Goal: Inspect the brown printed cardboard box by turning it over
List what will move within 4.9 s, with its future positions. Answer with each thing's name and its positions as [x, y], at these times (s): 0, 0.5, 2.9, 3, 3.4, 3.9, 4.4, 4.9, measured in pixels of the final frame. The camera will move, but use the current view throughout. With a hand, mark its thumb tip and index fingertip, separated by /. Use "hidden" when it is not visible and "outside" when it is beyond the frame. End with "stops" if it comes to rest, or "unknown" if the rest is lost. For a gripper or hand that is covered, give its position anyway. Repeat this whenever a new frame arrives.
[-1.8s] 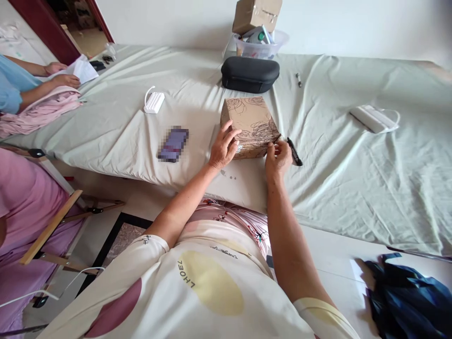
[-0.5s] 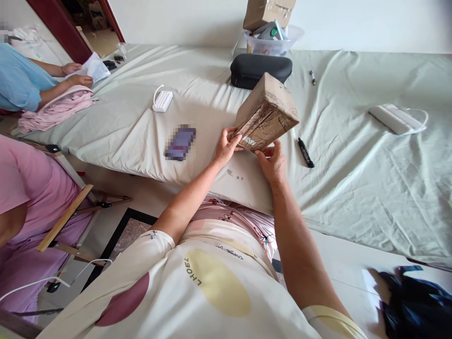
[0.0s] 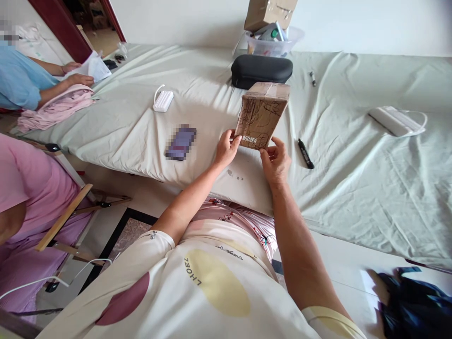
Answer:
brown printed cardboard box: [263, 116] [263, 116] [262, 126] [261, 124] [256, 121] [262, 117] [272, 119] [265, 121]
right hand: [260, 148]/[269, 137] [251, 152]/[255, 142] [286, 144]/[284, 137] [285, 144]/[284, 138] [279, 145]/[281, 137] [286, 144]/[289, 136] [305, 143]/[297, 142] [273, 147]/[280, 140]

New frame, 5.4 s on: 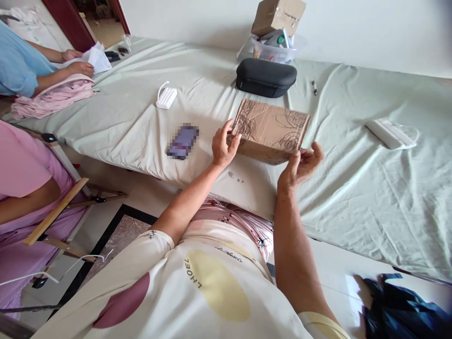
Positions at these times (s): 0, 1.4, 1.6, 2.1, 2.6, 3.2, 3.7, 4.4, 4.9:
brown printed cardboard box: [270, 131] [259, 127] [261, 127] [264, 131] [263, 129] [278, 124] [272, 121] [274, 124] [280, 123]
left hand: [239, 135]/[235, 120] [260, 155]/[259, 135] [257, 152]/[260, 138] [253, 148]/[255, 138] [248, 145]/[248, 134] [254, 150]/[251, 143] unknown
right hand: [297, 152]/[308, 141] [260, 157]/[258, 146] [267, 154]/[265, 143] [286, 151]/[290, 146] [283, 149]/[280, 153] [292, 149]/[297, 145] [270, 152]/[276, 149] [255, 158]/[256, 151] [267, 153]/[271, 152]

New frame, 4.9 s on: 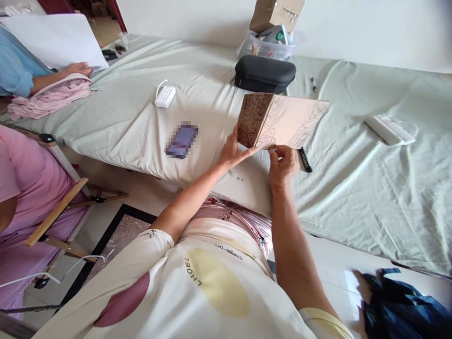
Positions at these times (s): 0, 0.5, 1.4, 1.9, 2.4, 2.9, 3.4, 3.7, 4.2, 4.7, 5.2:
brown printed cardboard box: [280, 121] [279, 115] [263, 129] [270, 127] [266, 127] [272, 123] [266, 124] [270, 125] [271, 123] [261, 129] [269, 128]
left hand: [258, 148]/[239, 124] [237, 130]/[240, 124] [247, 140]/[241, 121] [255, 149]/[259, 136] [248, 139]/[246, 131] [245, 146]/[241, 143] [243, 151]/[241, 154] [243, 149]/[240, 153] [246, 146]/[241, 134] [240, 136]/[227, 121] [254, 147]/[258, 141]
right hand: [266, 150]/[270, 149] [297, 147]/[303, 143] [271, 152]/[274, 144] [275, 149]/[278, 138] [287, 146]/[285, 148] [280, 148]/[281, 150] [270, 155]/[272, 157] [271, 154]/[273, 155] [289, 149]/[286, 149] [262, 156]/[262, 143] [259, 155]/[257, 142]

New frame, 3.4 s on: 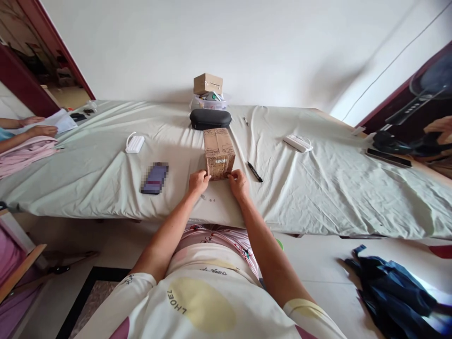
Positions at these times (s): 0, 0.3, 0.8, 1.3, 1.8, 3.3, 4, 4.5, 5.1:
brown printed cardboard box: [219, 153] [221, 154] [221, 153] [215, 158] [220, 156] [224, 163] [223, 157] [221, 160] [224, 156]
left hand: [208, 176]/[207, 179] [208, 174]/[207, 178] [209, 172]/[203, 163] [201, 165]/[190, 156] [213, 172]/[216, 167] [202, 168]/[195, 157] [219, 172]/[221, 159] [204, 161]/[197, 150] [203, 172]/[197, 166]
right hand: [229, 176]/[231, 176] [229, 174]/[231, 175] [238, 169]/[237, 169] [221, 177]/[218, 168] [219, 177]/[215, 167] [246, 170]/[253, 162] [222, 171]/[223, 159] [238, 172]/[247, 159] [234, 178]/[242, 166]

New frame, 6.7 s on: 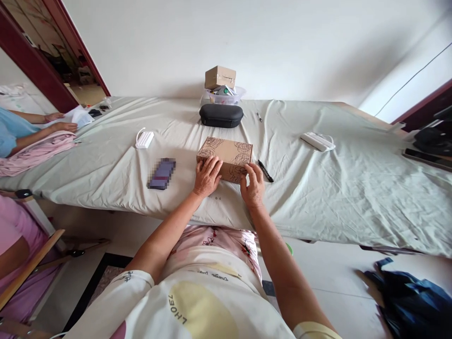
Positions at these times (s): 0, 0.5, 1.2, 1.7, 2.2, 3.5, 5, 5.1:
brown printed cardboard box: [225, 158] [226, 157] [225, 157] [227, 155] [226, 152] hidden [237, 156] [235, 157]
left hand: [220, 174]/[221, 161] [223, 179]/[220, 162] [218, 174]/[216, 161] [217, 173]/[211, 163] [215, 174]/[212, 176] [208, 165]/[206, 158] [215, 173]/[218, 165] [215, 172]/[216, 161]
right hand: [245, 175]/[243, 164] [226, 184]/[220, 173] [246, 177]/[248, 164] [252, 174]/[253, 164] [235, 180]/[234, 170] unknown

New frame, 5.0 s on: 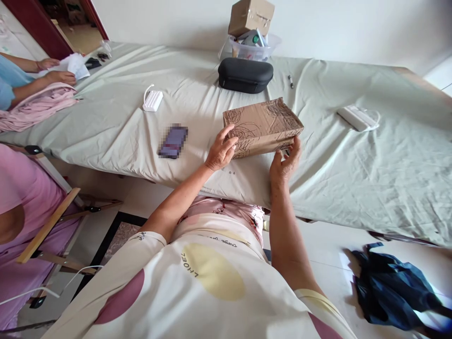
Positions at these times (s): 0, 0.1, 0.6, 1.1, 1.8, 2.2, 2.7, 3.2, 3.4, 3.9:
brown printed cardboard box: [262, 127] [259, 128] [249, 125] [258, 127] [259, 121] [253, 126] [254, 126] [260, 126] [258, 127] [248, 132]
left hand: [235, 146]/[238, 137] [234, 144]/[236, 132] [226, 147]/[219, 139] [240, 147]/[224, 128] [230, 139]/[222, 124] [221, 133]/[219, 130] [227, 140]/[219, 137] [227, 138]/[224, 131] [231, 139]/[221, 126] [227, 136]/[213, 120]
right hand: [277, 151]/[294, 136] [275, 152]/[290, 137] [261, 156]/[274, 140] [256, 151]/[289, 136] [278, 150]/[295, 137] [271, 150]/[280, 138] [261, 155]/[270, 144] [275, 150]/[282, 141] [273, 149]/[286, 139] [282, 149]/[295, 133]

